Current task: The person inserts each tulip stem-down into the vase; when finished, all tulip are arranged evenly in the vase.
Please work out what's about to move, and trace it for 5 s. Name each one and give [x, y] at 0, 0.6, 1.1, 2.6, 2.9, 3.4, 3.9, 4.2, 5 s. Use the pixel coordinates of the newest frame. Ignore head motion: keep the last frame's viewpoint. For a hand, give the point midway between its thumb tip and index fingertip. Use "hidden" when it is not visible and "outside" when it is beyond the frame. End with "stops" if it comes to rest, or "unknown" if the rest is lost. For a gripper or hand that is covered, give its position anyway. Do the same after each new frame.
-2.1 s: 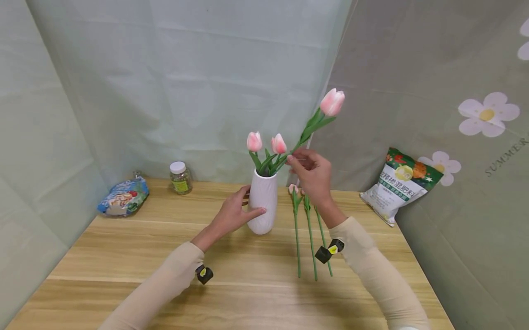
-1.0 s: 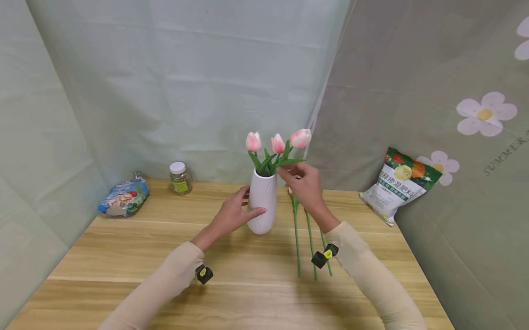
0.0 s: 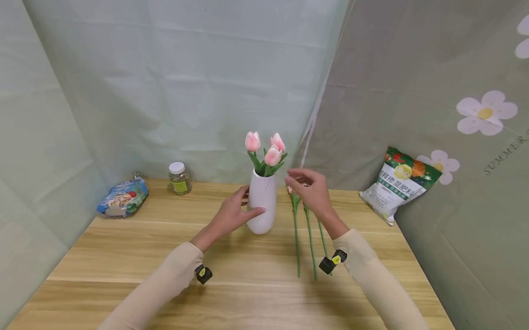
right hand: [278, 176] [301, 190] [311, 201] [311, 216] stops

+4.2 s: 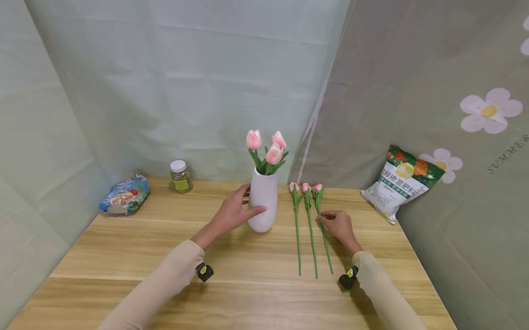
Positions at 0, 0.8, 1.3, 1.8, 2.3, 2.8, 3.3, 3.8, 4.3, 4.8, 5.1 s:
pink tulip with green stem: [321, 221] [320, 220] [324, 220] [333, 211] [336, 193] [339, 183] [341, 173] [348, 159] [361, 139] [367, 129] [363, 129]
right hand: [310, 216] [310, 217] [316, 216] [324, 206] [326, 194] [328, 186] [330, 178] [335, 165] [342, 145] [343, 135] [338, 135]

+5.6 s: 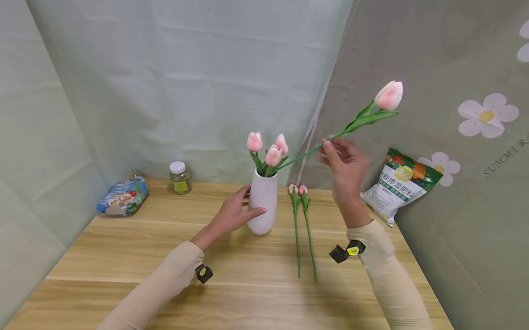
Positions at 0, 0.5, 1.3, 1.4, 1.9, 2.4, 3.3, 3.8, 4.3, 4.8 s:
pink tulip with green stem: [343, 132] [341, 124] [323, 122] [320, 126] [306, 141] [296, 148] [291, 152] [282, 152] stops
right hand: [318, 140] [317, 134] [303, 135] [299, 139] [283, 160] [272, 168] [272, 169] [265, 173] [272, 174] [287, 183]

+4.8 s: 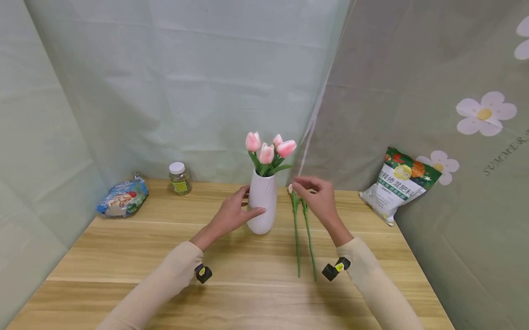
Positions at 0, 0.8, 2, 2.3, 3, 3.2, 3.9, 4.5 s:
pale pink tulip with green stem: [308, 225] [308, 225] [308, 225] [308, 225] [308, 224] [308, 224] [313, 225] [321, 213]
right hand: [285, 183] [298, 207] [299, 221] [298, 222] [297, 223] [297, 224] [304, 224] [312, 209]

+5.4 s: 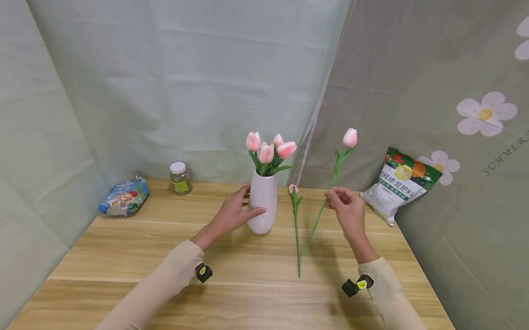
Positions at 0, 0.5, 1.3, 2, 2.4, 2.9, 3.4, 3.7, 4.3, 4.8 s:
pale pink tulip with green stem: [331, 186] [338, 176] [350, 158] [365, 133] [354, 127] [328, 129] [310, 143] [301, 149] [293, 150] [288, 149]
right hand: [320, 192] [323, 186] [330, 165] [332, 144] [323, 137] [302, 144] [283, 160] [275, 167] [269, 170] [266, 172]

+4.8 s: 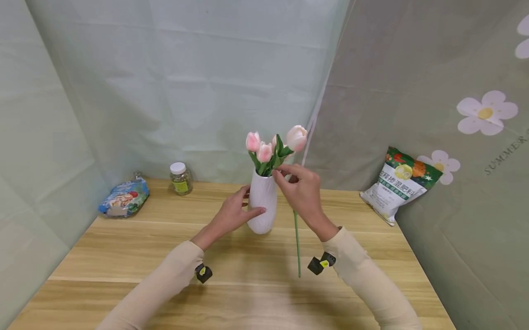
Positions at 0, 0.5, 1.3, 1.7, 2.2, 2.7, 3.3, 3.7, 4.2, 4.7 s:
pale pink tulip with green stem: [288, 149] [285, 148] [274, 156] [272, 157] stops
right hand: [265, 172] [263, 174] [261, 175] [261, 173] [260, 176] [274, 187] [288, 204] [291, 213] [290, 218] [288, 219]

